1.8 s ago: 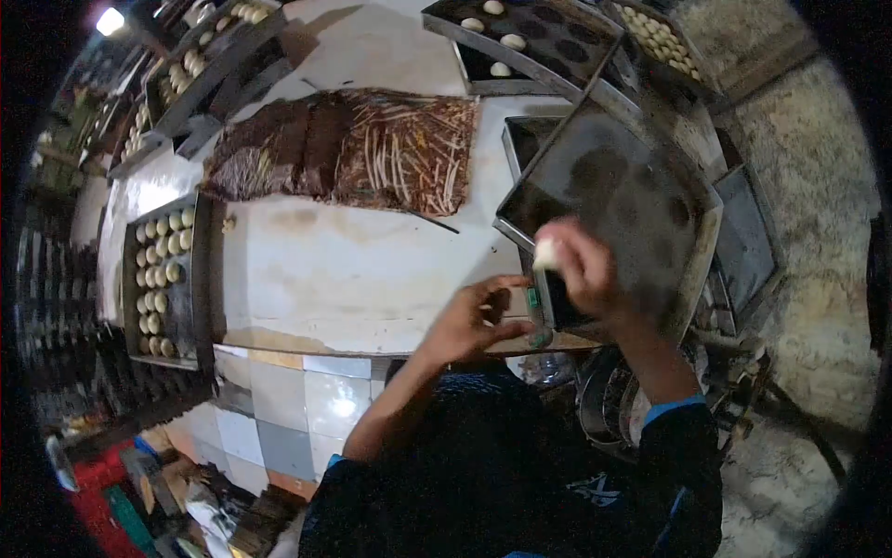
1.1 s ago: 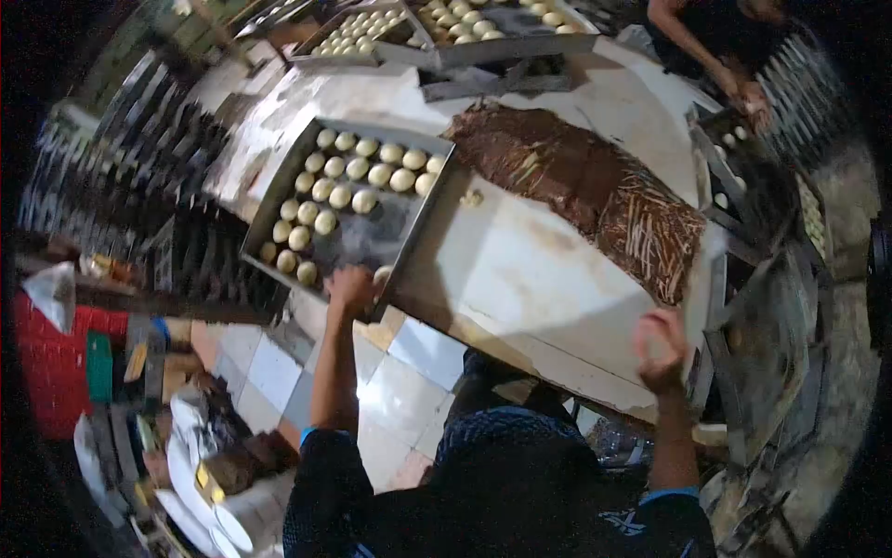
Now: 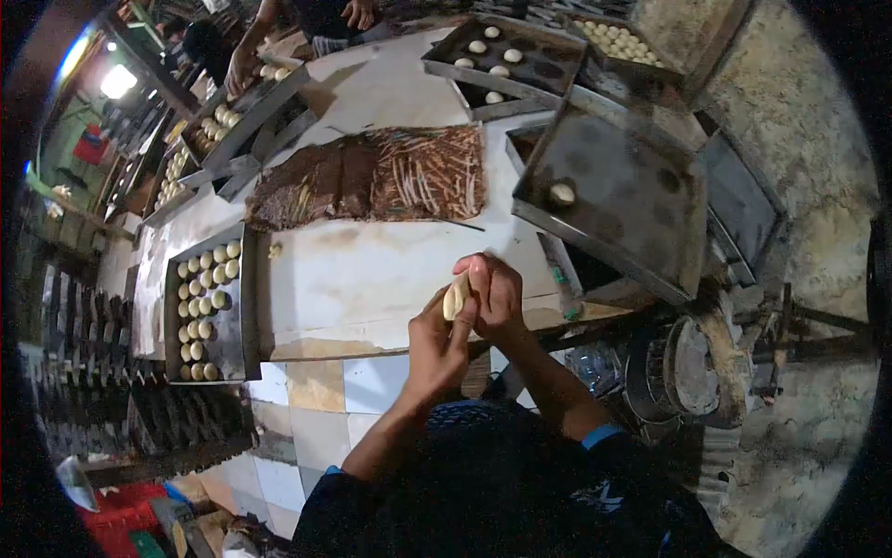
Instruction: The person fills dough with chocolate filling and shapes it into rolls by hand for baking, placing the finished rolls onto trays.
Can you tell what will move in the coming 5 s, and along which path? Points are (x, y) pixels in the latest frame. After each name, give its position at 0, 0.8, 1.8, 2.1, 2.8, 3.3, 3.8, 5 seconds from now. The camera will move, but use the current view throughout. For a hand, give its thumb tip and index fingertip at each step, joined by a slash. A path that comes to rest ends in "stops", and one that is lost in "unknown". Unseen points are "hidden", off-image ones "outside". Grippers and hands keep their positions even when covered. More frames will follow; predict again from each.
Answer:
pale dough ball: (456, 297) (327, 257) (359, 229) (357, 221) (392, 263) (321, 366) (326, 352) (578, 156)
thin metal spatula: (467, 226) (445, 220) (388, 211) (437, 209) (462, 226) stops
left hand: (472, 303)/(472, 290) (300, 241)/(306, 232) (325, 213)/(341, 207) (327, 209)/(342, 201) (399, 276)/(366, 247) (329, 372)/(285, 345) (312, 357)/(278, 323) (243, 336)/(241, 327)
right hand: (470, 270)/(460, 271) (456, 228)/(450, 207) (394, 207)/(389, 206) (445, 221)/(429, 202) (406, 259)/(406, 238) (314, 398)/(300, 364) (326, 370)/(305, 344) (549, 130)/(551, 107)

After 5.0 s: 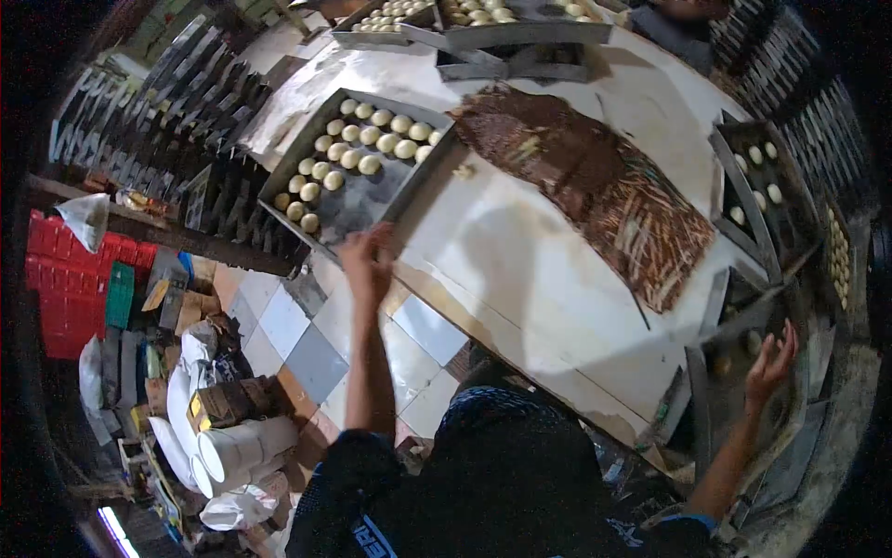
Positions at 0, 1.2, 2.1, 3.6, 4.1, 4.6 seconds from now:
pale dough ball: hidden (645, 520) (523, 236) (604, 296) (583, 441) (403, 440)
thin metal spatula: (640, 310) (640, 310) (632, 293) hidden (642, 314) (642, 314)
left hand: (385, 246)/(389, 237) (636, 509)/(656, 477) (504, 226)/(528, 231) (582, 286)/(596, 270) (590, 452)/(579, 387) (406, 452)/(408, 403)
right hand: (768, 334)/(784, 316) (657, 492)/(657, 476) (639, 306)/(646, 290) (628, 310)/(621, 302) (593, 482)/(611, 467) (421, 453)/(441, 430)

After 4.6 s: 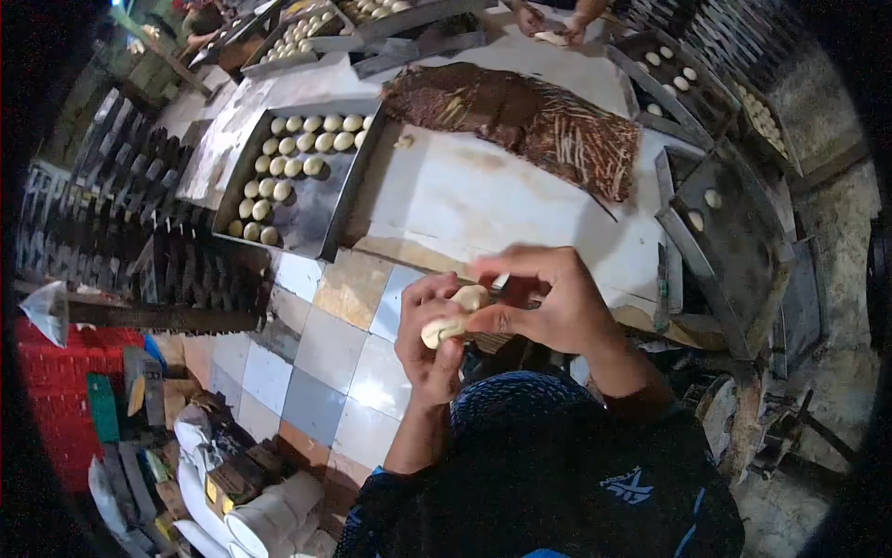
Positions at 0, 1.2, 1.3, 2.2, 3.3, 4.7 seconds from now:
pale dough ball: (453, 318) (706, 269) (725, 280) hidden hidden hidden
left hand: (460, 342)/(441, 285) (725, 273)/(715, 272) (714, 285)/(705, 284) (446, 391)/(440, 384) outside (538, 486)/(544, 473)
right hand: (477, 326)/(486, 296) (757, 273)/(751, 262) (753, 278)/(752, 261) (606, 266)/(604, 233) (261, 532)/(260, 531) outside

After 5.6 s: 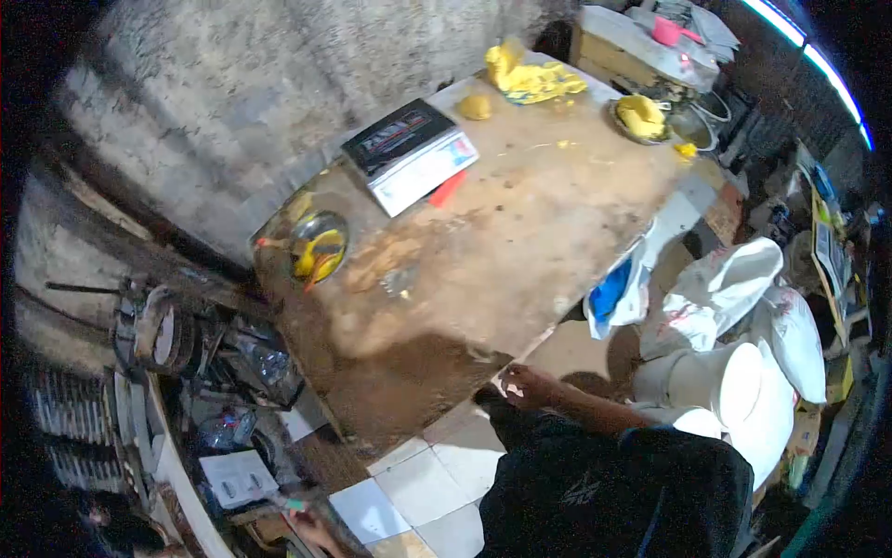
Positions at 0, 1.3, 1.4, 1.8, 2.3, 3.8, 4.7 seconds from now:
small green lighter: (294, 505) (796, 250) (808, 243) (805, 194) (820, 232) hidden hidden
pink plastic dipper: (669, 31) (669, 31) (669, 31) (669, 31) (669, 31) (674, 31) (724, 87)
left hand: (303, 507)/(300, 502) (727, 188)/(724, 186) (739, 169)/(736, 167) (749, 141)/(747, 139) (735, 155)/(729, 154) (716, 197)/(714, 197) (725, 177)/(723, 181)
right hand: (508, 399)/(500, 385) (793, 244)/(790, 246) (804, 238)/(801, 239) (800, 191)/(799, 195) (812, 226)/(815, 229) (689, 28)/(693, 36) (733, 81)/(733, 87)

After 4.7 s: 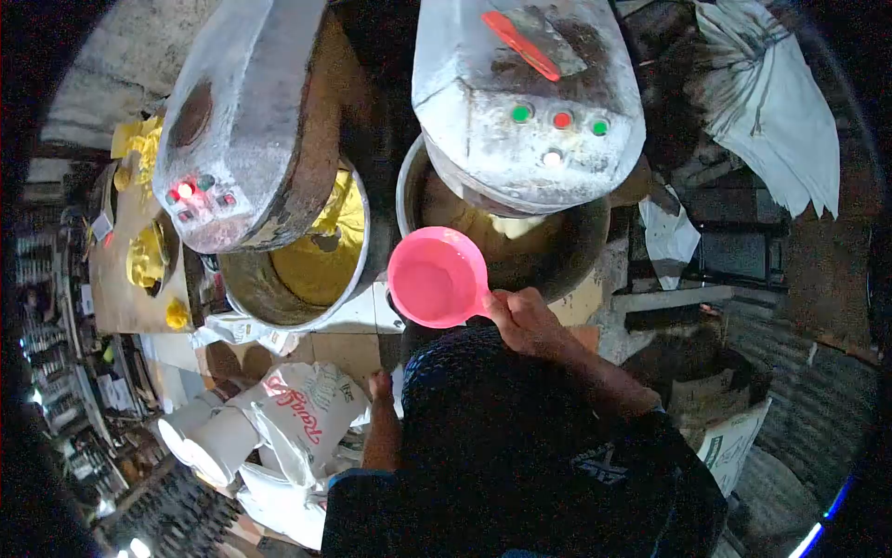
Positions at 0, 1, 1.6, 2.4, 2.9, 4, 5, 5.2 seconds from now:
pink plastic dipper: (438, 278) (455, 283) (454, 288) (450, 289) (447, 290) (441, 296) stops
right hand: (489, 297)/(488, 305) (502, 303)/(505, 304) (502, 298)/(510, 311) (497, 301)/(499, 310) (496, 299)/(502, 309) (493, 302)/(508, 314) (492, 306)/(496, 315) (488, 306)/(487, 305)

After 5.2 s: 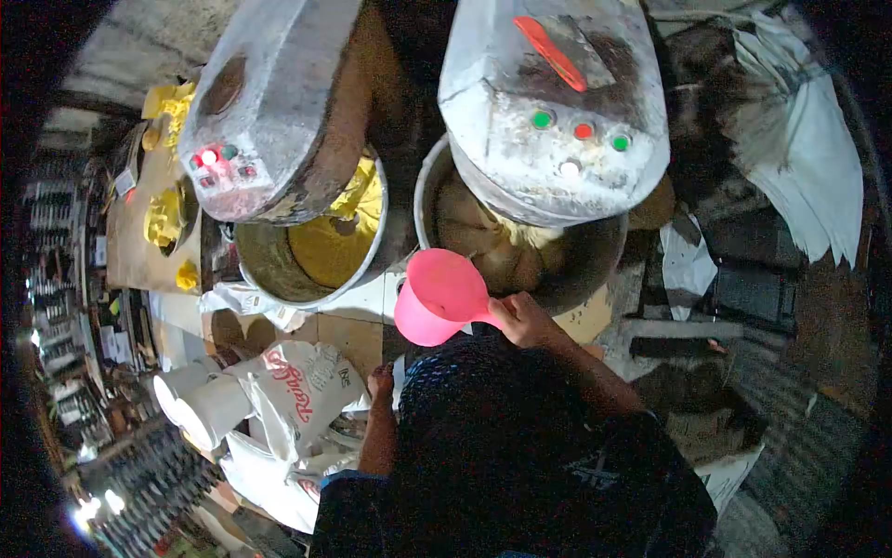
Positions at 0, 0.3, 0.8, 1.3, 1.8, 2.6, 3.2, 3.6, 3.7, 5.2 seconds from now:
pink plastic dipper: (440, 296) (433, 282) (232, 153) (193, 86) (143, 131) hidden hidden hidden hidden hidden
left hand: (387, 362)/(385, 363) (388, 374)/(389, 376) (367, 396)/(376, 399) (332, 419)/(338, 415) (270, 368)/(277, 367) (181, 373)/(185, 372) (125, 351)/(129, 353) (147, 353)/(150, 355) (146, 358)/(148, 359) (76, 324)/(75, 327)
right hand: (490, 309)/(489, 308) (485, 303)/(472, 287) (245, 151)/(275, 159) (196, 70)/(207, 78) (116, 110)/(126, 96) (96, 300)/(99, 303) (94, 303)/(95, 302) (79, 307)/(80, 305) (72, 317)/(73, 316) (71, 303)/(73, 302)

